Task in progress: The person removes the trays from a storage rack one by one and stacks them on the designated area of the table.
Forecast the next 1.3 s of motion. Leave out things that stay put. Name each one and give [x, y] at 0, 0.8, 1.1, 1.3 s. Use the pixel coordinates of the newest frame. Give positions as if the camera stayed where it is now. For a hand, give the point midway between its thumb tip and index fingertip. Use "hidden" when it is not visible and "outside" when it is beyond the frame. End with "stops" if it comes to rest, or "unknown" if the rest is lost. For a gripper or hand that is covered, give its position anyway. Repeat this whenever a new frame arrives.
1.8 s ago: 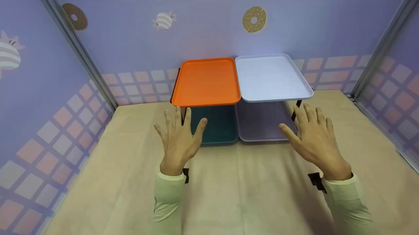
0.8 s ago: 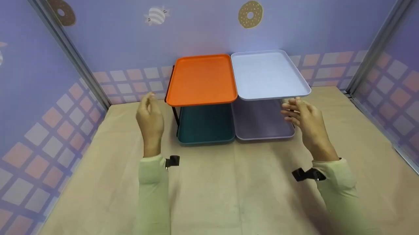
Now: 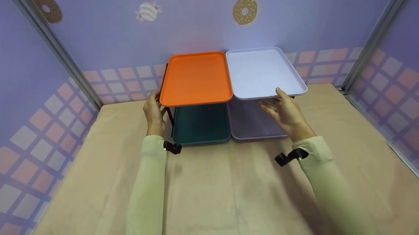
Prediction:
pale blue-white tray: [264, 72] [267, 73] [269, 75] [272, 77]
right hand: [271, 86] [277, 87] [281, 88] [286, 90]

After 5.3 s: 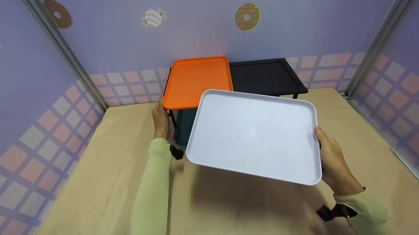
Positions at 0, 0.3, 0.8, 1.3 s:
pale blue-white tray: [255, 135] [253, 142] [251, 152] [248, 159]
right hand: [307, 125] [304, 130] [301, 134] [294, 140]

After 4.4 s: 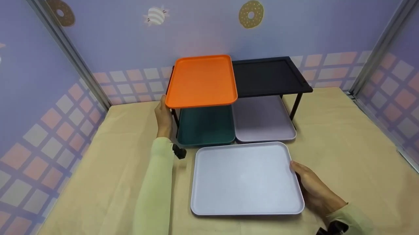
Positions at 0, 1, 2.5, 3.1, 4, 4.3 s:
right hand: [284, 159] [285, 159] [295, 151] [273, 122] [219, 100] [220, 97]

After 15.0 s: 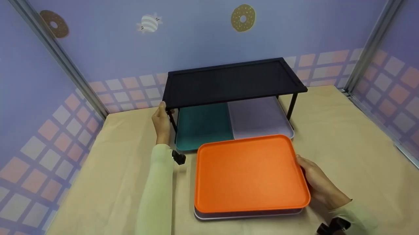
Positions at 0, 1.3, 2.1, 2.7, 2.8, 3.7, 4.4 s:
orange tray: [249, 174] [248, 178] [248, 180] [247, 180] stops
right hand: [287, 154] [286, 157] [288, 162] [287, 164] [286, 164] [287, 159] [277, 140]

